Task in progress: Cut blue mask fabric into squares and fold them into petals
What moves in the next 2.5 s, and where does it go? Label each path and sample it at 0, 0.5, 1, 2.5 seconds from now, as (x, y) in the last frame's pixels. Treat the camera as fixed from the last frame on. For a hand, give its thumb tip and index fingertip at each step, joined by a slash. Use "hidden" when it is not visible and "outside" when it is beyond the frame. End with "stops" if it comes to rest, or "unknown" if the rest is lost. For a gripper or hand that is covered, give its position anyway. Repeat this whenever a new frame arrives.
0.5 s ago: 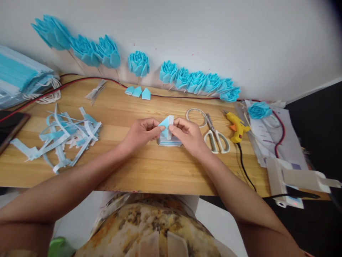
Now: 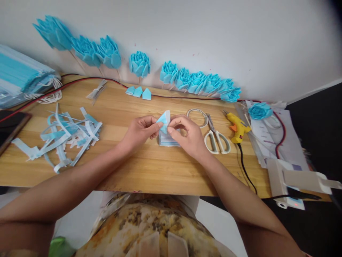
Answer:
left hand: (166, 124)/(158, 132) (167, 127)/(159, 134) (167, 127)/(159, 135) (167, 126)/(162, 127)
right hand: (169, 129)/(170, 129) (169, 129)/(170, 131) (170, 127)/(172, 132) (172, 127)/(178, 132)

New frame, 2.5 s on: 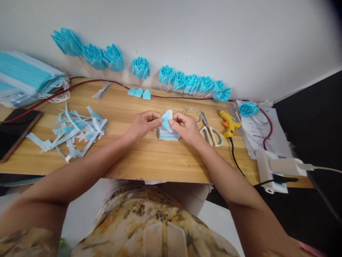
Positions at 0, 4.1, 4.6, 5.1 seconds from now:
blue and white mask fabric piece: (167, 120) (169, 119) (172, 117) (173, 115)
right hand: (170, 122)/(175, 126) (173, 120)/(176, 125) (174, 119)/(177, 124) (177, 115)/(178, 118)

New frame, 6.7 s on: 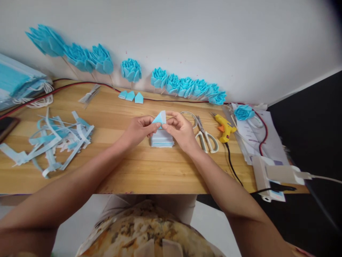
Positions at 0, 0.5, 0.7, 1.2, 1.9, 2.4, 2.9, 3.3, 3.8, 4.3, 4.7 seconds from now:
blue and white mask fabric piece: (160, 119) (161, 120) (160, 119) (163, 121) (161, 121) (162, 125) (162, 126) (160, 126) (160, 125) stops
right hand: (162, 125)/(164, 117) (163, 125)/(164, 126) (162, 126)/(163, 126) (164, 124)/(166, 127) (163, 124)/(166, 127) (163, 125)/(166, 128) (164, 125)/(164, 124) (169, 124)/(159, 124) (170, 124)/(158, 122) (172, 118)/(165, 110) (168, 119)/(166, 126)

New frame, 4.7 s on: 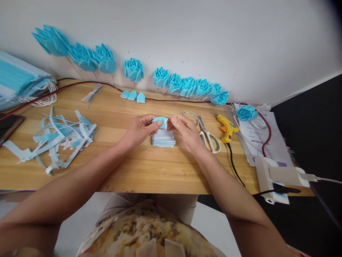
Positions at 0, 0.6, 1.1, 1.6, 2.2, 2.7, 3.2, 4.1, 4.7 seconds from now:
left hand: (165, 124)/(156, 131) (164, 124)/(157, 131) (165, 124)/(158, 131) (162, 117)/(157, 131) (164, 123)/(157, 128) (164, 122)/(157, 127) (163, 121)/(157, 127) (163, 123)/(157, 128) (165, 125)/(158, 129)
right hand: (170, 119)/(168, 125) (169, 120)/(163, 120) (165, 124)/(163, 122) (166, 124)/(165, 123) (168, 120)/(164, 118) (164, 126)/(167, 128) (164, 126)/(167, 128) (165, 126)/(169, 127) (166, 126)/(167, 116)

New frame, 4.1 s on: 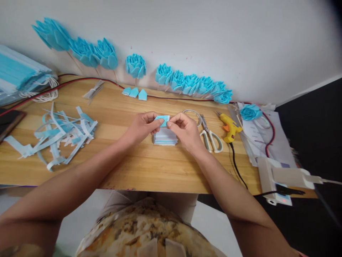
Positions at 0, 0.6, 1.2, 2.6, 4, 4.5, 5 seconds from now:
left hand: (166, 121)/(159, 126) (167, 123)/(161, 127) (167, 125)/(160, 129) (169, 123)/(163, 125) (167, 125)/(162, 127) (167, 126)/(162, 129) (169, 128)/(161, 133)
right hand: (167, 124)/(171, 125) (168, 124)/(170, 114) (167, 125)/(164, 115) (167, 125)/(167, 109) (169, 120)/(168, 112) (170, 121)/(167, 122) (168, 123)/(167, 114)

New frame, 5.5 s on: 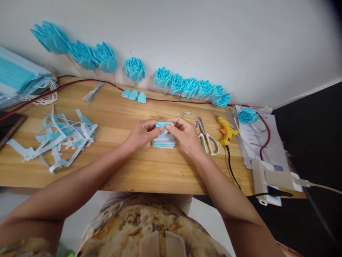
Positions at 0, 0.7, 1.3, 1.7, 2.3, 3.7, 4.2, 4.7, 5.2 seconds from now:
right hand: (165, 126)/(166, 122) (173, 120)/(168, 126) (173, 120)/(170, 131) (168, 122)/(168, 130) (168, 122)/(167, 126) (168, 127)/(163, 129) (168, 127)/(163, 129) (168, 128)/(160, 129) (168, 123)/(170, 111)

